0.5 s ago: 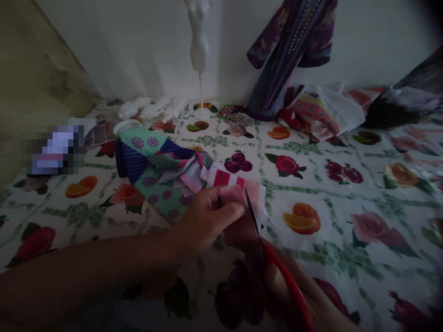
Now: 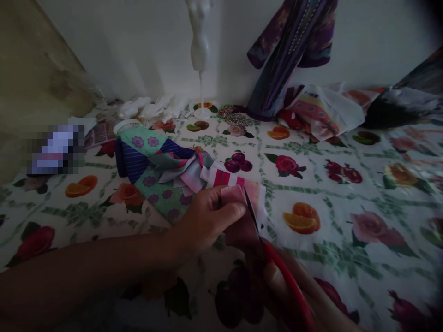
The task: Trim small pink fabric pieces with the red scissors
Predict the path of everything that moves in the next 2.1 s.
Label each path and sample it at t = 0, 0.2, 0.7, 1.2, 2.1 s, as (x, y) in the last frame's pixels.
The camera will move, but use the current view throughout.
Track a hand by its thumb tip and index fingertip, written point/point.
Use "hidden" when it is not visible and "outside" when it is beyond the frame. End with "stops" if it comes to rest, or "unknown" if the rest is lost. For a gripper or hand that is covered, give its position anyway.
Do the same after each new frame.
left hand: (247, 204)/(247, 215) (247, 205)/(248, 215) (246, 203)/(240, 217) (246, 205)/(239, 219) (246, 202)/(236, 219)
right hand: (260, 277)/(242, 238) (259, 267)/(241, 239) (259, 266)/(240, 236) (259, 282)/(243, 244) (260, 291)/(239, 247)

